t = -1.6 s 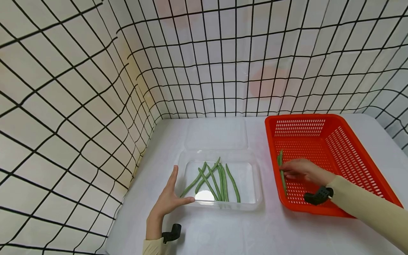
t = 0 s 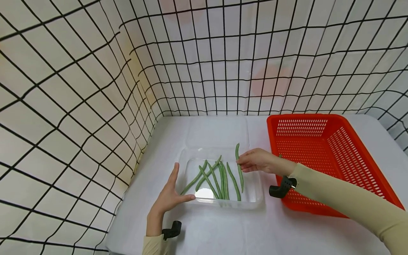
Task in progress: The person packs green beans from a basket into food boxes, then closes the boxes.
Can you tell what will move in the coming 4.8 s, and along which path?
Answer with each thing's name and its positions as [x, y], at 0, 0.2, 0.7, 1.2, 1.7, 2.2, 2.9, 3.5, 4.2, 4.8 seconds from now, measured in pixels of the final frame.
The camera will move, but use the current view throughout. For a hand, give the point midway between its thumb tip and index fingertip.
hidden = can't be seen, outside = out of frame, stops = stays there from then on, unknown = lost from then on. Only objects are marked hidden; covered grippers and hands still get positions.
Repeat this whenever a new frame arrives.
green bean: [240, 168] [231, 180] stops
green bean: [283, 176] [283, 176] [283, 176] [283, 176] [283, 176] [282, 173] [288, 157] [262, 150] [233, 180] [233, 180]
right hand: [240, 161] [242, 163] [253, 153] [285, 151] [285, 167] [282, 169] [287, 150] [262, 143] [244, 160] [245, 153]

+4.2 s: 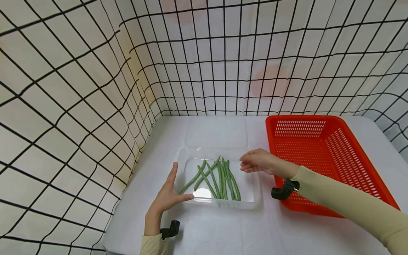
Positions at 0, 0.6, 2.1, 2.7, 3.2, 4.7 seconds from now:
translucent plastic box lid: [217, 132] [217, 132] [217, 132] [217, 130] [213, 102] [216, 140]
left hand: [188, 178] [187, 178] [203, 133] [199, 130] [185, 104] [175, 141]
right hand: [243, 160] [244, 153] [232, 133] [234, 130] [246, 96] [260, 145]

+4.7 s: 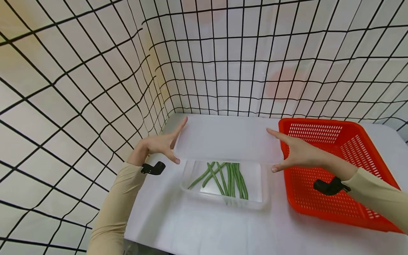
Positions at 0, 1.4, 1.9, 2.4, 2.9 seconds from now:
translucent plastic box lid: [228, 140] [221, 171] [227, 170] stops
left hand: [188, 138] [191, 179] [198, 175] stops
right hand: [271, 148] [250, 190] [255, 187] stops

